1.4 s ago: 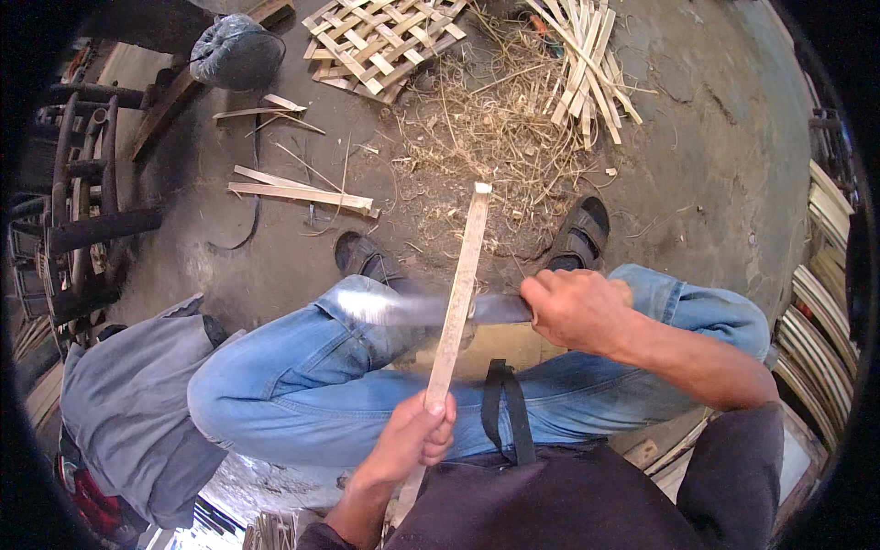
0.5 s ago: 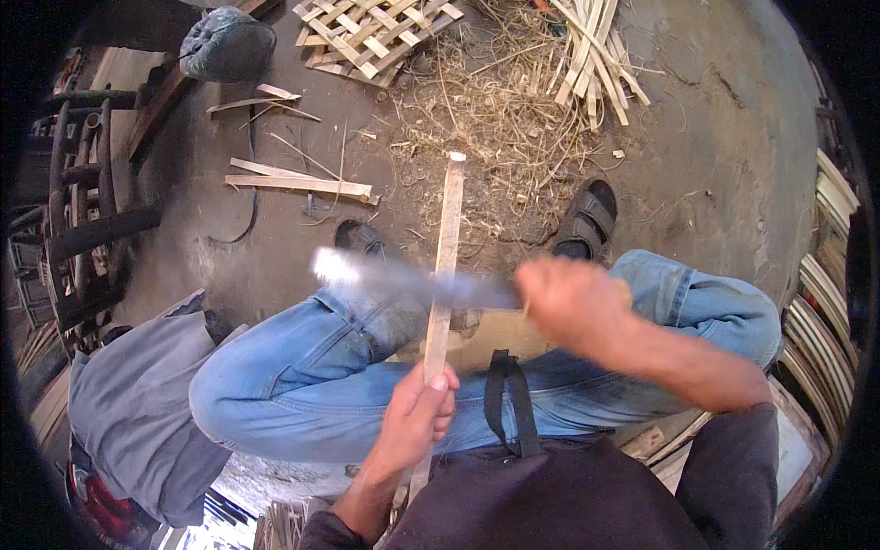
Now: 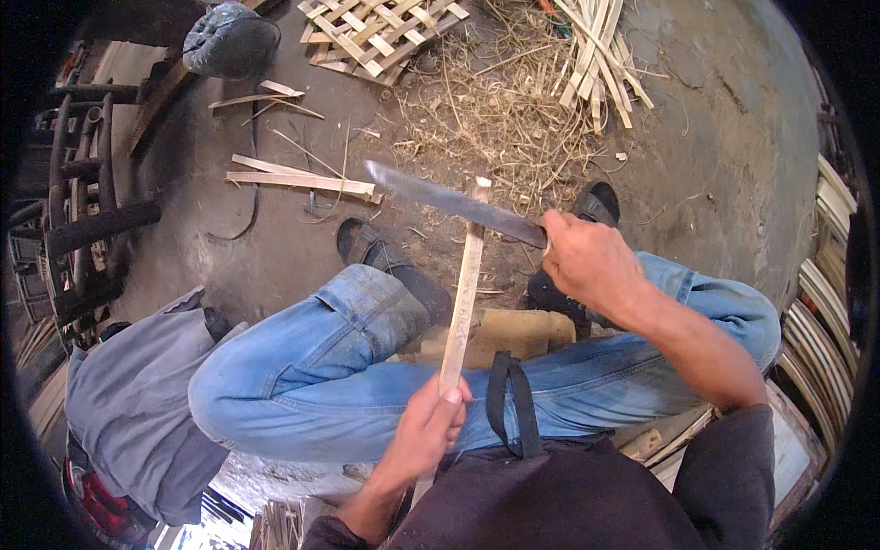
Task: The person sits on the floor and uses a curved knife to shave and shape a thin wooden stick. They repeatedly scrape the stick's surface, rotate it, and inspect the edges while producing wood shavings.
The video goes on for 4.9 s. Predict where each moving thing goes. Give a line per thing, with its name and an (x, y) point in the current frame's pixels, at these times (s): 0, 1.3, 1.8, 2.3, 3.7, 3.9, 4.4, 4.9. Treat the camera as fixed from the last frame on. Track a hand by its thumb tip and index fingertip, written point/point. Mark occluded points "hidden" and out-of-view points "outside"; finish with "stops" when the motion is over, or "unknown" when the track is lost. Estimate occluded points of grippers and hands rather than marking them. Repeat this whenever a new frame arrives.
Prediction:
curved knife with wooden handle: (481, 214) (484, 274) (504, 213) (493, 293) (525, 121) (482, 266) (516, 174) (514, 240)
thin flat wooden stick: (457, 337) (448, 333) (449, 341) (450, 344) (440, 345) (446, 345) stops
left hand: (457, 390)/(463, 399) (445, 383)/(454, 397) (447, 391)/(453, 406) (449, 393)/(460, 402) (434, 385)/(448, 409) (436, 388)/(449, 412) (445, 397)/(455, 420) (445, 363)/(469, 372)
right hand: (547, 266)/(550, 257) (553, 324)/(555, 311) (569, 251)/(572, 243) (562, 276)/(567, 265) (549, 247)/(570, 210) (557, 293)/(557, 276) (554, 229)/(565, 210) (511, 288)/(527, 259)

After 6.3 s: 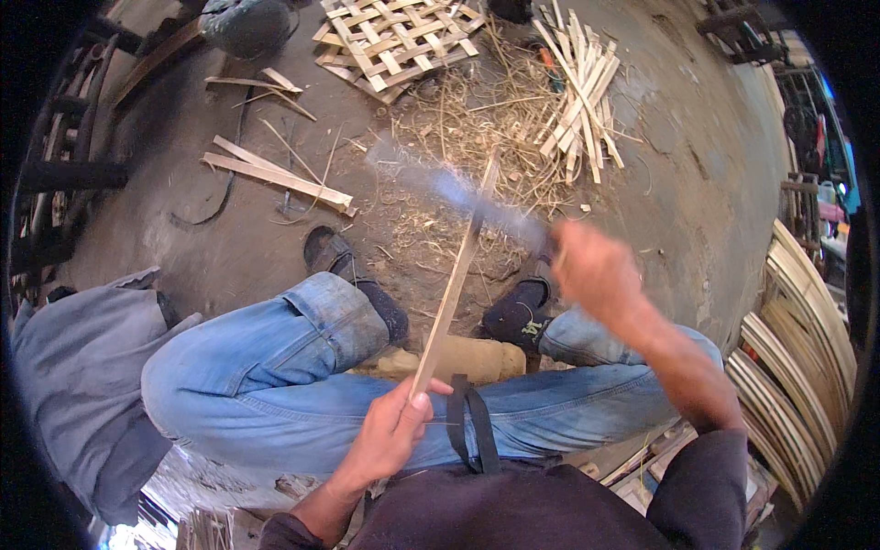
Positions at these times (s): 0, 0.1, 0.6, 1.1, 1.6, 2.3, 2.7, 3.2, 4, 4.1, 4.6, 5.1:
curved knife with wooden handle: (492, 213) (494, 210) (531, 186) (405, 420) (496, 270) (456, 372) (462, 315) (548, 142) (449, 338) (510, 201) (536, 231) (412, 363)
thin flat wooden stick: (440, 330) (437, 325) (441, 338) (411, 324) (418, 344) (417, 328) (417, 336) (428, 343) (418, 365) (419, 357) (427, 362) (430, 336)
left hand: (424, 391)/(443, 392) (421, 390)/(440, 394) (421, 406)/(435, 416) (396, 407)/(419, 410) (399, 397)/(415, 411) (405, 402)/(413, 391) (411, 399)/(407, 370) (411, 411)/(419, 391) (407, 403)/(421, 381) (405, 405)/(424, 388) (407, 416)/(425, 416) (423, 354)/(441, 354)
right hand: (550, 271)/(554, 265) (552, 279)/(552, 268) (567, 267)/(569, 254) (488, 401)/(501, 395) (533, 329)/(536, 320) (531, 349)/(531, 340) (531, 353)/(535, 340) (575, 225)/(581, 221) (524, 315)/(526, 310) (548, 261)/(552, 257) (535, 272)/(545, 261) (470, 375)/(481, 356)

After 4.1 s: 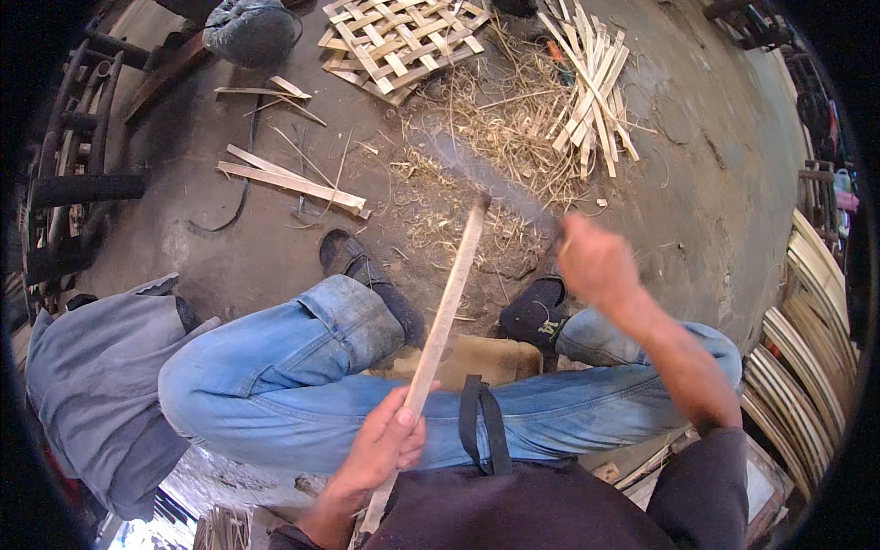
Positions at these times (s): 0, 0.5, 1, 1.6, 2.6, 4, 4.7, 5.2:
curved knife with wooden handle: (517, 199) (545, 230) (418, 367) (484, 298) (531, 206) (564, 198) (530, 211) (486, 242)
thin flat wooden stick: (429, 360) (438, 365) (439, 339) (435, 368) (442, 377) (450, 362) (458, 309) (424, 313)
left hand: (413, 408)/(434, 390) (416, 419)/(436, 418) (432, 357)/(450, 356) (437, 373)/(450, 383) (445, 376)/(458, 387) (453, 368)/(465, 367) (429, 388)/(442, 391) (418, 384)/(444, 377)
right hand: (559, 259)/(562, 255) (545, 272)/(555, 260) (477, 378)/(487, 359) (555, 327)/(558, 317) (572, 273)/(572, 262) (542, 256)/(552, 244) (566, 287)/(576, 276) (551, 279)/(552, 273)

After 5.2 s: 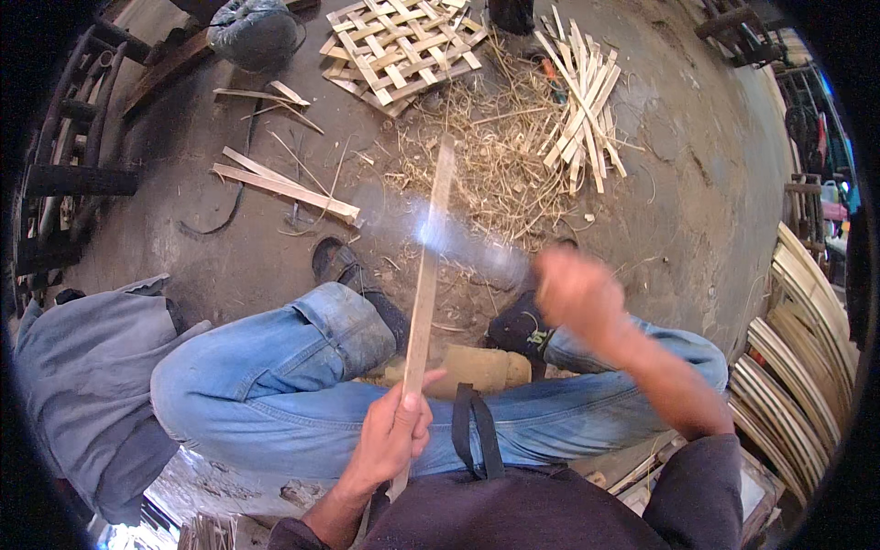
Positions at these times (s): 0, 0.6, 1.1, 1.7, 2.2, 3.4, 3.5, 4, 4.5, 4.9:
curved knife with wooden handle: (481, 253) (572, 174) (597, 199) (489, 262) (600, 163) (478, 264) (480, 251) (494, 227) (530, 211) (562, 245)
thin flat wooden stick: (421, 319) (446, 368) (464, 343) (450, 342) (445, 355) (462, 360) (462, 359) (457, 352) (458, 357) (467, 355)
left hand: (415, 388)/(439, 382) (422, 401)/(449, 375) (433, 415)/(454, 406) (466, 321)/(480, 331) (461, 328)/(469, 348) (480, 337)/(486, 357) (479, 337)/(486, 357) (473, 328)/(480, 349) (475, 330)/(479, 350) (487, 332)/(493, 346)
right hand: (543, 290)/(544, 283) (532, 209)/(539, 209) (548, 249)/(549, 231) (532, 299)/(549, 275) (604, 238)/(607, 238) (555, 279)/(558, 266) (555, 276)/(558, 263) (565, 256)/(565, 249) (594, 250)/(598, 245) (541, 260)/(555, 243)

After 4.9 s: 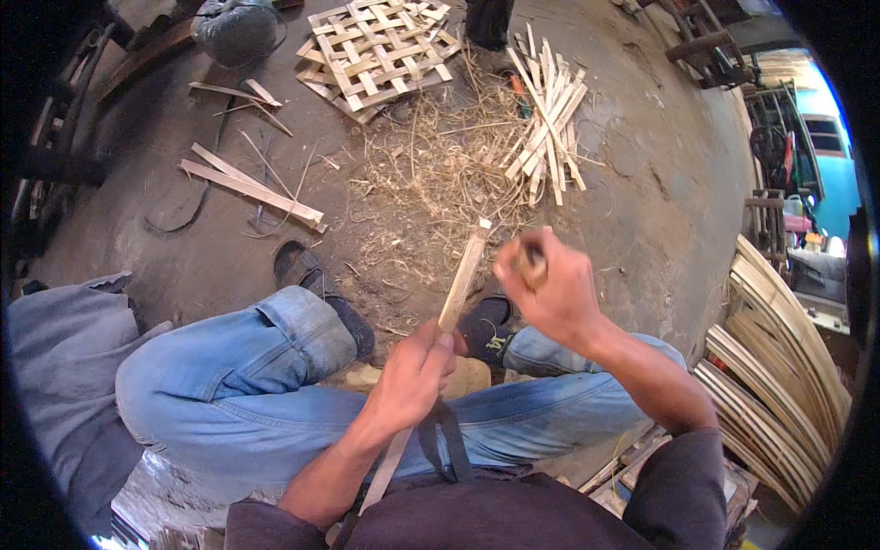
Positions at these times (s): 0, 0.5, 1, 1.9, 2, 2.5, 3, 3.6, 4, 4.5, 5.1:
curved knife with wooden handle: (525, 250) (461, 206) (455, 242) (455, 251) (450, 251) (463, 263) (631, 220) (498, 164) (437, 249) (464, 256) (541, 175)
thin flat wooden stick: (432, 357) (415, 366) (422, 365) (420, 373) (419, 373) (429, 379) (397, 376) (394, 372) (396, 371) (411, 381) (396, 377)
left hand: (452, 334)/(457, 349) (455, 271)/(471, 290) (461, 281)/(467, 297) (459, 304)/(471, 318) (455, 301)/(468, 316) (474, 308)/(478, 322) (427, 310)/(445, 331) (433, 263)/(464, 271) (436, 265)/(457, 288) (469, 274)/(477, 292) (438, 285)/(448, 302)
right hand: (504, 264)/(518, 249) (511, 256)/(522, 236) (530, 262)/(530, 244) (535, 280)/(537, 259) (531, 279)/(534, 258) (543, 266)/(548, 251) (620, 243)/(628, 226) (484, 240)/(499, 212) (528, 266)/(530, 247) (558, 243)/(554, 231) (597, 242)/(602, 217)

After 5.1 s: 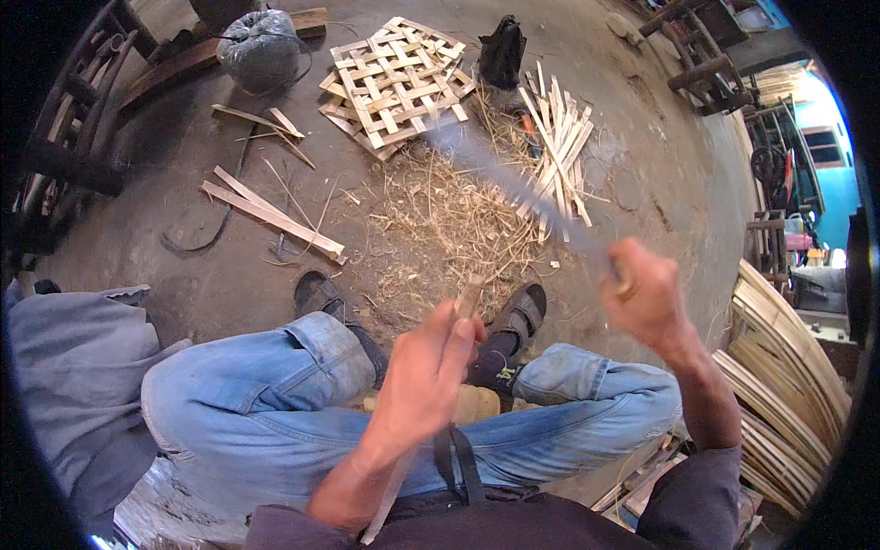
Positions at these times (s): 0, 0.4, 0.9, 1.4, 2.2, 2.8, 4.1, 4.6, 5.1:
curved knife with wooden handle: (557, 220) (473, 300) (663, 177) (482, 302) (587, 164) (486, 288) (543, 208) (499, 246) (496, 281)
thin flat wooden stick: (426, 401) (427, 399) (425, 412) (438, 407) (432, 413) (432, 407) (458, 337) (434, 343) (430, 354)
left hand: (468, 320)/(474, 335) (473, 311)/(473, 330) (464, 343)/(473, 360) (485, 318)/(487, 342) (472, 335)/(482, 355) (468, 326)/(479, 341) (427, 411)/(433, 413) (421, 405)/(429, 408) (425, 410)/(428, 389)
right hand: (606, 281)/(611, 259) (554, 319)/(560, 299) (663, 210)/(666, 202) (566, 316)/(569, 298) (621, 204)/(622, 196) (574, 289)/(577, 275) (518, 221)/(532, 212) (532, 295)/(537, 286) (537, 294)/(556, 280)

